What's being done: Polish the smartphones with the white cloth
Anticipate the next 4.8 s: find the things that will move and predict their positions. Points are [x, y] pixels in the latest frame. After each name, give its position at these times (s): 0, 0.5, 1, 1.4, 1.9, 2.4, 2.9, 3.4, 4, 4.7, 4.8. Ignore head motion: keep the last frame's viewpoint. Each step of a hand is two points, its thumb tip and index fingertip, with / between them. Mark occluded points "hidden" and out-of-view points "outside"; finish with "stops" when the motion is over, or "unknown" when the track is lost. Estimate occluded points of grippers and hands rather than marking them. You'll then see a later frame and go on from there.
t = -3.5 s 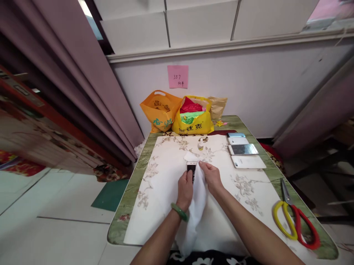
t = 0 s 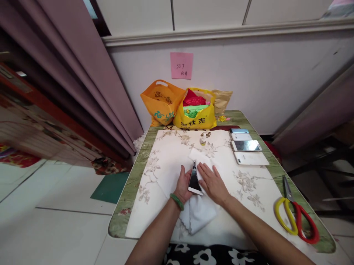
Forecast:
white cloth: [199, 206] [199, 205] [200, 206] [200, 207] [201, 206] [200, 206] [207, 195] [205, 201] stops
gold-backed smartphone: [195, 179] [193, 180] [196, 178] [196, 179] [197, 181] [195, 174] [206, 165] [199, 169] [196, 171] [209, 176] [208, 176]
left hand: [186, 165]/[200, 165] [184, 165]/[200, 165] [183, 166]/[199, 165] [184, 165]/[200, 166] [185, 165]/[200, 166] [186, 165]/[200, 168] [204, 173]/[206, 164] [197, 176]/[198, 172] [195, 174]/[197, 172] [212, 192]/[202, 171] [212, 189]/[200, 167]
right hand: [201, 180]/[198, 166] [197, 181]/[195, 167] [201, 177]/[200, 163] [199, 177]/[197, 163] [199, 176]/[196, 163] [196, 194]/[190, 179] [230, 165]/[227, 162] [212, 166]/[208, 157] [206, 171]/[198, 162] [225, 166]/[222, 160] [227, 166]/[223, 160]

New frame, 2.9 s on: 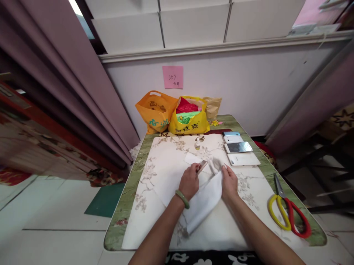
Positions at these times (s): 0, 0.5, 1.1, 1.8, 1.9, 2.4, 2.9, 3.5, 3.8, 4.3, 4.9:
white cloth: [204, 199] [200, 203] [199, 204] [202, 206] [201, 206] [200, 204] [197, 207] [200, 205] [200, 204] [199, 208] [198, 205]
gold-backed smartphone: [200, 169] [195, 173] [192, 176] [204, 179] [203, 179] [198, 174] [197, 174] [197, 175] [198, 174] [196, 172] [192, 176]
left hand: [199, 176]/[200, 168] [193, 180]/[193, 176] [191, 179]/[192, 176] [208, 195]/[198, 174] [208, 192]/[195, 171] [197, 183]/[188, 163] [195, 183]/[185, 164] [195, 182]/[188, 167] [196, 182]/[192, 170] [196, 181]/[185, 166] [196, 182]/[185, 166]
right hand: [223, 167]/[221, 164] [206, 168]/[202, 160] [201, 174]/[192, 166] [219, 168]/[216, 162] [220, 168]/[217, 163] [217, 168]/[215, 160] [197, 181]/[190, 174] [212, 170]/[208, 165] [211, 165]/[207, 161] [210, 177]/[205, 172] [200, 171]/[193, 165]

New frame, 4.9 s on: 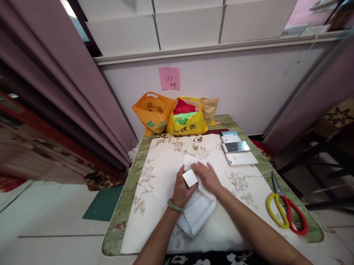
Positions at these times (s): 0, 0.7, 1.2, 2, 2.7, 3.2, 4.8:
white cloth: [197, 206] [198, 213] [204, 201] [199, 207] [202, 211] [199, 201] [197, 202]
gold-backed smartphone: [191, 177] [190, 180] [194, 168] [189, 173] [193, 179] [178, 171] [242, 158]
left hand: [194, 184]/[183, 167] [196, 184]/[191, 174] [190, 170]/[196, 168] [185, 176]/[192, 174] [189, 178]/[194, 174] [174, 174]/[177, 168] [190, 195]/[186, 180]
right hand: [199, 172]/[192, 166] [198, 184]/[190, 178] [227, 166]/[224, 164] [190, 197]/[186, 176] [204, 172]/[203, 161] [202, 208]/[198, 210] [239, 163]/[239, 170]

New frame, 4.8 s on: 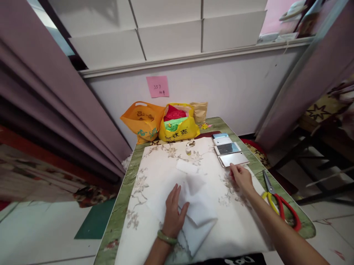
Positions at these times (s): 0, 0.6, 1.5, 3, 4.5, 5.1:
white cloth: [191, 210] [180, 215] [194, 213] [197, 225] [203, 219] [190, 213]
left hand: [184, 203]/[180, 188] [157, 199]/[154, 200] [183, 190]/[175, 175] [184, 225]/[188, 205] [197, 207]/[198, 191] [159, 171]/[158, 162]
right hand: [231, 165]/[232, 173] [186, 203]/[182, 195] [214, 186]/[213, 185] [215, 208]/[210, 194] [199, 198]/[197, 198] [199, 200]/[196, 199]

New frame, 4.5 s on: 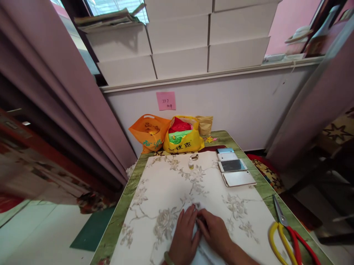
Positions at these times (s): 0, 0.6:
white cloth: [202, 247] [188, 238]
left hand: [196, 231]/[199, 212] [157, 189]/[157, 179]

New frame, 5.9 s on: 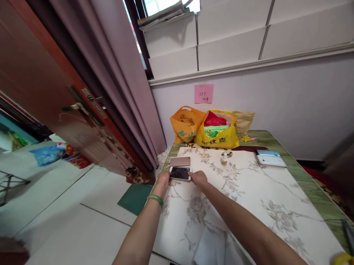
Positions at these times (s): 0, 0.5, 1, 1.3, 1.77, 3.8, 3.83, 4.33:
small white smartphone: [272, 160] [272, 160] [272, 160] [272, 160] [268, 156] [177, 184] [177, 185] [182, 177]
left hand: [169, 167]/[168, 167] [168, 164]/[161, 163] [257, 158]/[255, 157] [257, 146]/[257, 150] [255, 146]/[252, 148] [169, 175]/[163, 171] [170, 173]/[164, 168] [245, 170]/[247, 165]
right hand: [187, 171]/[191, 177] [199, 165]/[199, 172] [288, 156]/[288, 160] [281, 150]/[281, 155] [275, 151]/[276, 155] [186, 185]/[190, 179] [188, 184]/[192, 178] [268, 158]/[269, 151]

